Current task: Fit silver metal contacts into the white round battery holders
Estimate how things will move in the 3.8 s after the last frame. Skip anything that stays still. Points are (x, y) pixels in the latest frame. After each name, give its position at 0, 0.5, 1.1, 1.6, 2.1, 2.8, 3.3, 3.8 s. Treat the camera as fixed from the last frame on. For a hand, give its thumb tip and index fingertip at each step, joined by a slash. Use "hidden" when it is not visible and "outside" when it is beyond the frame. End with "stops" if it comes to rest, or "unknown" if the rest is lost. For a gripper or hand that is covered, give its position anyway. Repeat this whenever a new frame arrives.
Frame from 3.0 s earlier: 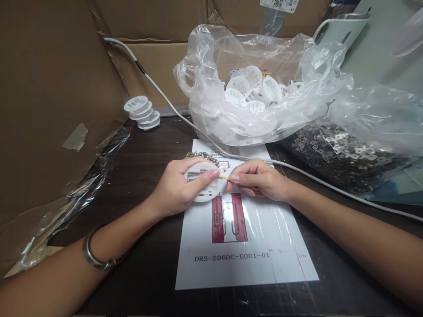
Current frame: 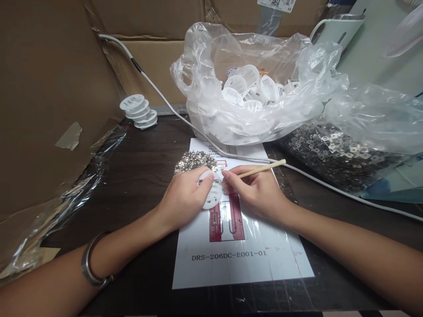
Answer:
white round battery holder: (208, 189) (208, 189) (209, 193) (203, 183) (201, 178) (199, 176) stops
wooden stick: (254, 171) (253, 182) (271, 157) (236, 169) (237, 170) (238, 169) stops
left hand: (213, 175)/(209, 190) (214, 174)/(211, 189) (222, 188)/(220, 193) (216, 176)/(216, 176) (204, 163)/(208, 169) (200, 159)/(206, 165) stops
right hand: (225, 175)/(224, 188) (223, 180)/(219, 187) (252, 146)/(242, 167) (224, 172)/(220, 170) (224, 173)/(220, 175) (228, 171)/(220, 170) stops

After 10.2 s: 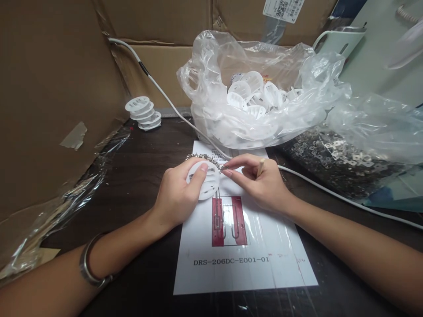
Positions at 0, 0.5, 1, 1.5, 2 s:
wooden stick: (260, 166) (254, 181) (254, 188) (249, 195) (248, 194)
left hand: (208, 165)/(212, 171) (208, 165)/(213, 170) (213, 173)/(214, 169) (209, 170)/(213, 166) (214, 175)/(214, 169)
right hand: (225, 174)/(224, 170) (226, 178)/(219, 175) (226, 183)/(217, 177) stops

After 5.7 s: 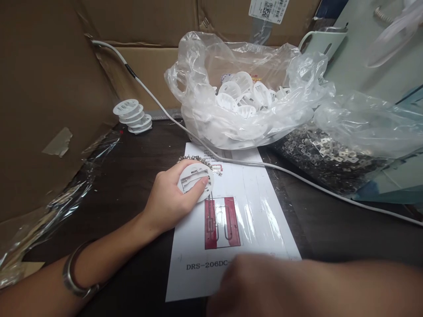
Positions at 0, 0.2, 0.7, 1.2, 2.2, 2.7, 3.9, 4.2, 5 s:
wooden stick: hidden (274, 185) (249, 174) (250, 172) (249, 174) (250, 174) (242, 184) (240, 185) (248, 174)

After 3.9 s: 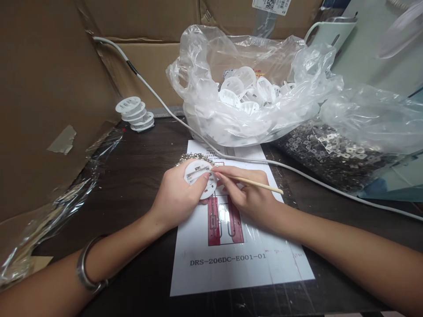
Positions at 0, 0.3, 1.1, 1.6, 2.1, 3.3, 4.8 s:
white round battery holder: (200, 180) (201, 180) (199, 180) (200, 182) (201, 181) (204, 182) (213, 179)
wooden stick: (246, 180) (243, 182) (252, 171) (252, 171) (252, 171) (254, 189) (249, 189)
left hand: (209, 174)/(212, 170) (212, 173)/(214, 167) (209, 175)/(205, 171) (209, 176)/(207, 173) (210, 176)/(206, 173) (208, 181)/(210, 175) (225, 202)/(210, 163)
right hand: (219, 179)/(208, 173) (218, 178)/(207, 172) (222, 174)/(212, 171) (220, 175)/(212, 175) (221, 173)/(212, 172) (218, 176)/(216, 178) (226, 191)/(211, 165)

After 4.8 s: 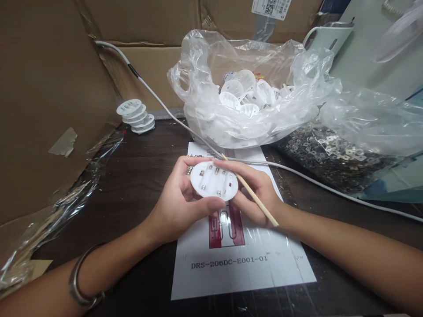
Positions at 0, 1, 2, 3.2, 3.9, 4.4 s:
white round battery holder: (214, 181) (218, 180) (217, 178) (209, 172) (203, 168) (206, 171)
wooden stick: (251, 191) (255, 179) (261, 186) (248, 179) (228, 178) (232, 173)
left hand: (227, 204)/(211, 165) (229, 200)/(207, 175) (220, 173)/(215, 162) (217, 186)/(219, 174) (222, 188)/(206, 145) (222, 188)/(210, 154)
right hand: (227, 192)/(213, 167) (230, 175)/(219, 164) (228, 174)/(222, 166) (250, 165)/(241, 138) (230, 179)/(246, 171) (232, 175)/(250, 168)

